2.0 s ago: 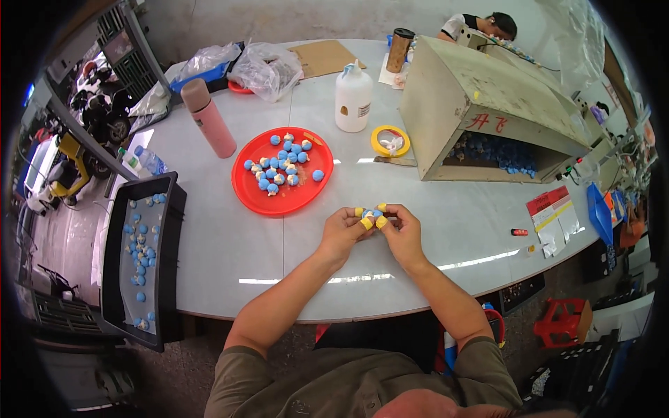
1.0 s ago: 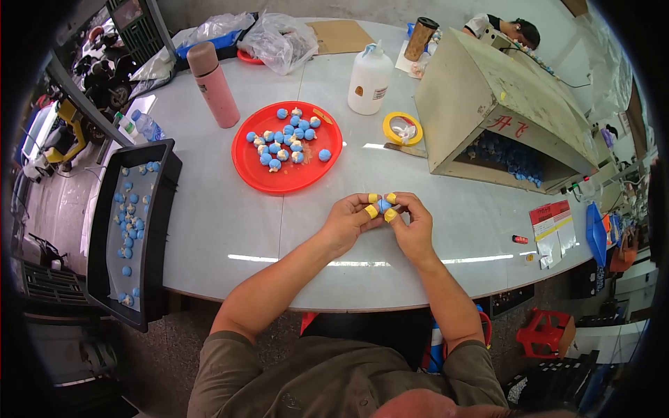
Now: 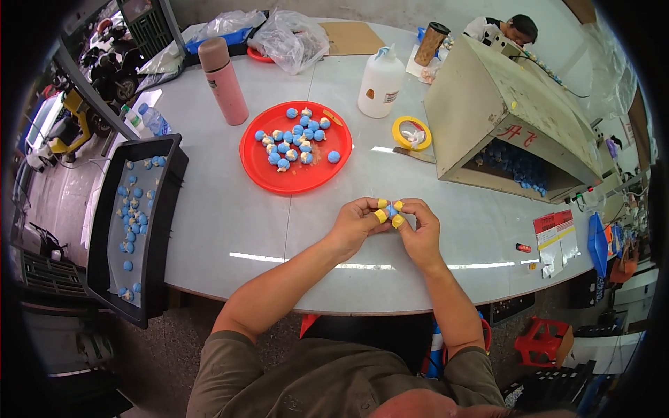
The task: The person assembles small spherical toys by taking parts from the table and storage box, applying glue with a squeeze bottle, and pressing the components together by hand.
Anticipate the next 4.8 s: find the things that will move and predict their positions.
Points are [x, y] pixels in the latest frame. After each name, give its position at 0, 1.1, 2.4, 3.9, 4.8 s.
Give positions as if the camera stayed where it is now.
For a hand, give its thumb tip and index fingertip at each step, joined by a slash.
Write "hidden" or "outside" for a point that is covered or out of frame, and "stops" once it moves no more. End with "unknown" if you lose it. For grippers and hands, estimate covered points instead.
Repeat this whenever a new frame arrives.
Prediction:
blue and cream round toy: [390, 211] [382, 222] hidden [384, 208] [384, 216]
left hand: [385, 210]/[389, 204] [381, 211]/[383, 215] [385, 216]/[388, 220] [381, 207]/[382, 203] [380, 215]/[382, 212]
right hand: [396, 216]/[401, 207] [391, 210]/[393, 223] [395, 215]/[398, 227] [394, 212]/[391, 204] [394, 221]/[391, 215]

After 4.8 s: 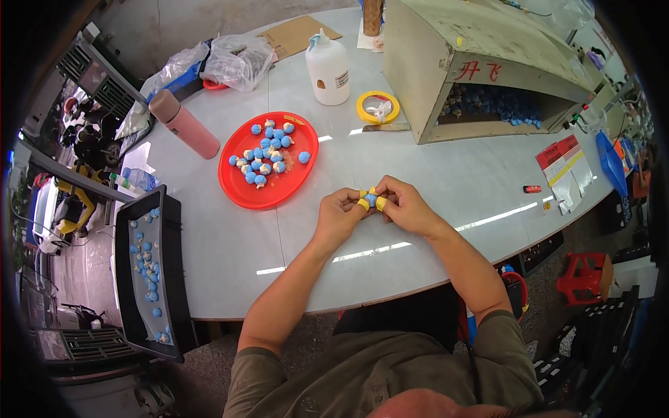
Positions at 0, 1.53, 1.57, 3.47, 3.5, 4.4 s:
blue and cream round toy: hidden hidden hidden [370, 208] [369, 209] [381, 217]
small white glue squeeze bottle: [565, 206] [565, 206] [565, 206] [544, 201] [538, 199] [411, 214]
left hand: [367, 200]/[369, 197] [298, 170]/[311, 159] [298, 171]/[312, 160] [362, 210]/[362, 201] [366, 210]/[367, 201] [381, 218]/[382, 210]
right hand: [382, 202]/[377, 197] [381, 186]/[377, 170] [382, 184]/[377, 168] [537, 196]/[546, 197] [531, 195]/[540, 193] [404, 215]/[405, 204]

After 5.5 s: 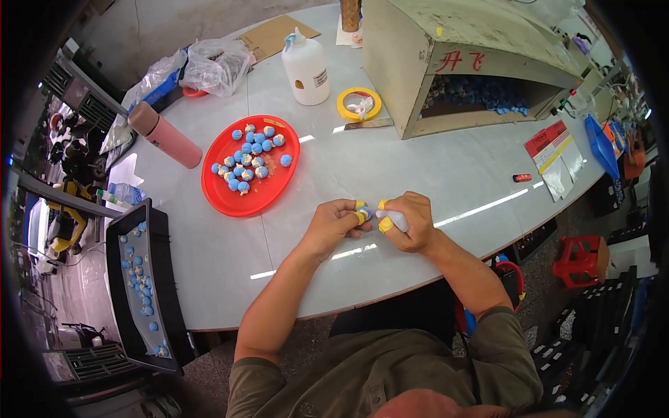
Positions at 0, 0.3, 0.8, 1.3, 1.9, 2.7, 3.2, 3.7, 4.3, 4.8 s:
blue and cream round toy: [366, 213] [364, 213] [366, 214] [365, 214] [359, 209] [354, 208] [357, 210] [355, 196] stops
small white glue squeeze bottle: [393, 219] [393, 223] [392, 220] [390, 219] [432, 184] [544, 198] [556, 196] stops
small blue toy shell piece: hidden hidden hidden hidden hidden hidden hidden [399, 172] [361, 190] [364, 191]
left hand: [363, 214]/[367, 208] [361, 212]/[366, 206] [364, 215]/[367, 208] [363, 214]/[368, 208] [356, 209]/[361, 202] [355, 208]/[355, 202] [357, 211]/[357, 203] [357, 198]/[351, 191] [355, 196]/[350, 192] [349, 194]/[353, 189]
right hand: [384, 219]/[387, 210] [384, 222]/[387, 213] [384, 220]/[386, 211] [383, 220]/[385, 210] [425, 191]/[430, 173] [535, 193]/[546, 195] [465, 115]/[462, 104] [408, 170]/[404, 164] [369, 195]/[361, 184] [370, 193]/[364, 179]

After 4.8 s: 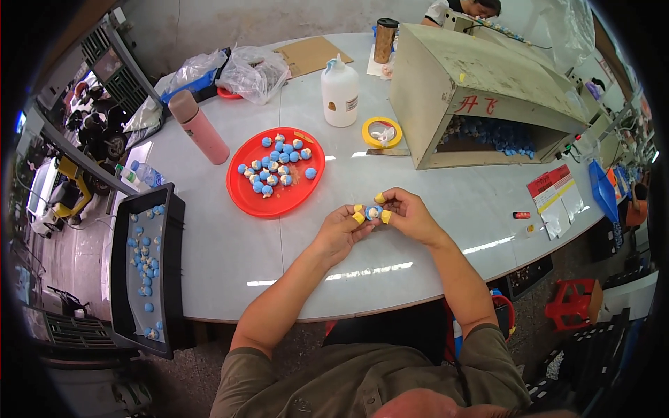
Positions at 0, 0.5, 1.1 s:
right hand: [383, 213]/[379, 199] [387, 217]/[382, 198] [394, 222]/[381, 201]

